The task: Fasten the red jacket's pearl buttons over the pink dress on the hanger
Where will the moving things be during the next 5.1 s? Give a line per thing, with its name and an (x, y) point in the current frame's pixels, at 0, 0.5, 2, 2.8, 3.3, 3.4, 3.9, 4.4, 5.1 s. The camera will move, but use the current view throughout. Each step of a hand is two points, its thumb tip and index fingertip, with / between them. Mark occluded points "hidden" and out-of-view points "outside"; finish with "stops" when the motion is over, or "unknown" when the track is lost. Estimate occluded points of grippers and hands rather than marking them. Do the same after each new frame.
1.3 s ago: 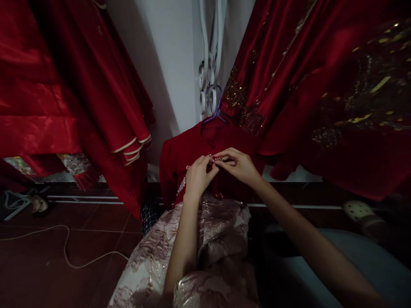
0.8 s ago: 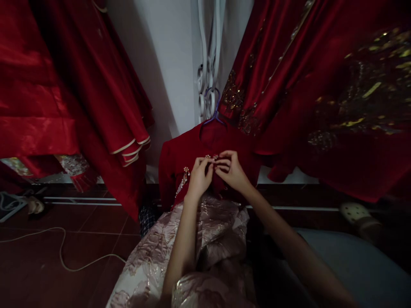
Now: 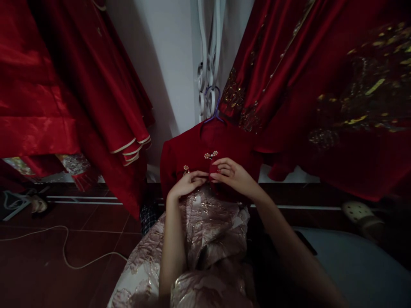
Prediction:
left hand: (205, 182)/(210, 176) (187, 178)/(192, 172) (189, 174)/(190, 171) (185, 188)/(191, 182) (185, 188)/(185, 176) (186, 187)/(186, 179) (189, 191)/(187, 187) (197, 190)/(197, 186) (203, 192)/(200, 188)
right hand: (214, 177)/(215, 166) (198, 177)/(197, 169) (194, 172)/(195, 166) (216, 183)/(214, 185) (210, 188)/(208, 185) (209, 188)/(206, 186) (206, 193)/(208, 189) (210, 179)/(209, 177) (204, 183)/(204, 182)

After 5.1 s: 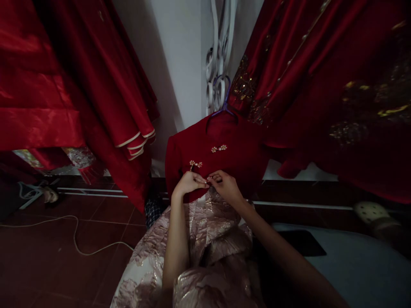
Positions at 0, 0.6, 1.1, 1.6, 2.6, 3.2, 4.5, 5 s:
left hand: (210, 188)/(206, 184) (210, 187)/(209, 182) (207, 184)/(207, 181) (203, 188)/(205, 183) (207, 186)/(204, 182) (201, 167)/(199, 169) (221, 153)/(221, 148) (222, 151)/(222, 151)
right hand: (210, 179)/(210, 178) (210, 180)/(210, 179) (209, 181)/(210, 179) (211, 180)/(211, 178) (211, 183)/(210, 179) (220, 191)/(218, 188) (234, 203)/(231, 201) (231, 199)/(229, 198)

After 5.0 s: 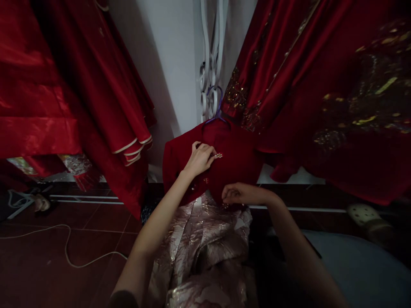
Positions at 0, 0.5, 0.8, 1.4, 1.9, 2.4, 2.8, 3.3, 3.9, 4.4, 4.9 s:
red jacket with pearl buttons: (215, 161) (213, 164) (214, 164) (214, 165) (215, 142) (213, 151) (178, 183) stops
pink brocade dress: (199, 246) (199, 246) (199, 246) (199, 246) (199, 246) (199, 246) (201, 227) (203, 228) (199, 234) (198, 238) (200, 240)
left hand: (216, 157)/(216, 156) (218, 158)/(216, 158) (217, 156)/(215, 156) (217, 156)/(215, 155) (178, 145)/(173, 130) (173, 151)/(172, 152) (176, 160)/(174, 146) unknown
right hand: (225, 204)/(224, 202) (224, 165)/(224, 164) (234, 169)/(234, 168) (225, 150)/(225, 145) (230, 135)/(238, 137) (256, 134)/(258, 144) (264, 141)/(260, 146) (267, 139)/(264, 136) (261, 156)/(259, 154) (279, 158)/(279, 157) unknown

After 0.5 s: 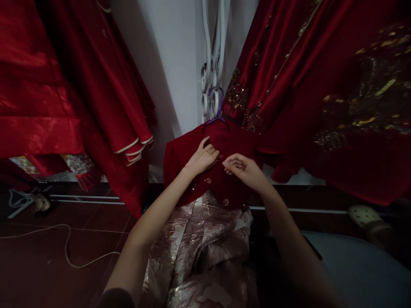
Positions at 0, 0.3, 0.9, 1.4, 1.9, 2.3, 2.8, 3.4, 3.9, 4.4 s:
red jacket with pearl buttons: (214, 164) (215, 164) (215, 165) (216, 143) (214, 151) (179, 183) stops
pink brocade dress: (199, 246) (199, 246) (199, 246) (199, 246) (199, 246) (202, 227) (204, 228) (200, 234) (199, 237) (201, 240)
left hand: (218, 159)/(217, 158) (218, 156)/(216, 156) (218, 157)/(216, 155) (179, 145)/(174, 131) (174, 152)/(173, 152) (177, 160)/(175, 146) unknown
right hand: (225, 165)/(225, 165) (235, 170)/(235, 169) (226, 151)/(226, 145) (231, 136)/(238, 138) (257, 135)/(259, 144) (264, 142)/(261, 146) (268, 140)/(265, 137) (262, 157)/(260, 155) (279, 159)/(280, 158) unknown

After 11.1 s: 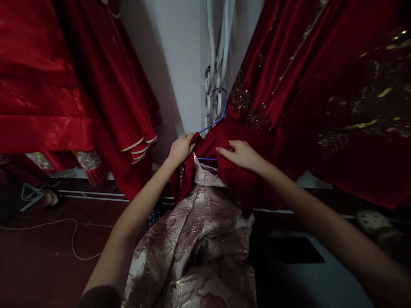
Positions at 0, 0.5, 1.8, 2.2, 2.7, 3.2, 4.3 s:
red jacket with pearl buttons: (225, 152) (218, 148) (216, 153) (215, 153) (216, 154) stops
left hand: (195, 144)/(194, 137) (204, 141)/(202, 137) (216, 170)/(217, 166) (217, 169)/(219, 168) (215, 174)/(218, 164) (217, 182)/(219, 167) (193, 176)/(196, 170)
right hand: (217, 149)/(223, 154) (227, 165)/(225, 160) (222, 165)/(216, 159) (220, 167)/(216, 157) (221, 181)/(226, 162) (234, 183)/(233, 173) (199, 176)/(201, 170)

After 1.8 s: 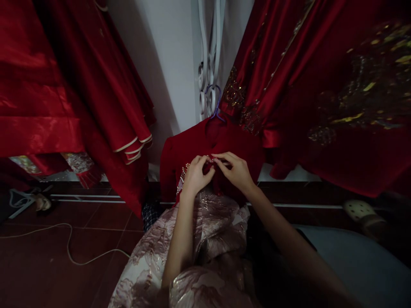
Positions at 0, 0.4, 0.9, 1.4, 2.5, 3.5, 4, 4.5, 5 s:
left hand: (212, 168)/(213, 164) (213, 167)/(215, 166) (211, 172)/(213, 161) (213, 179)/(215, 164) (190, 174)/(192, 169) (187, 178)/(191, 174) (184, 182)/(189, 179) (190, 193)/(187, 175) (194, 189)/(189, 184)
right hand: (218, 162)/(212, 156) (216, 164)/(212, 155) (217, 178)/(222, 159) (231, 180)/(229, 170) (196, 174)/(197, 168) (206, 170)/(205, 169) (212, 189)/(209, 189) (210, 198)/(210, 193) (211, 197)/(210, 193)

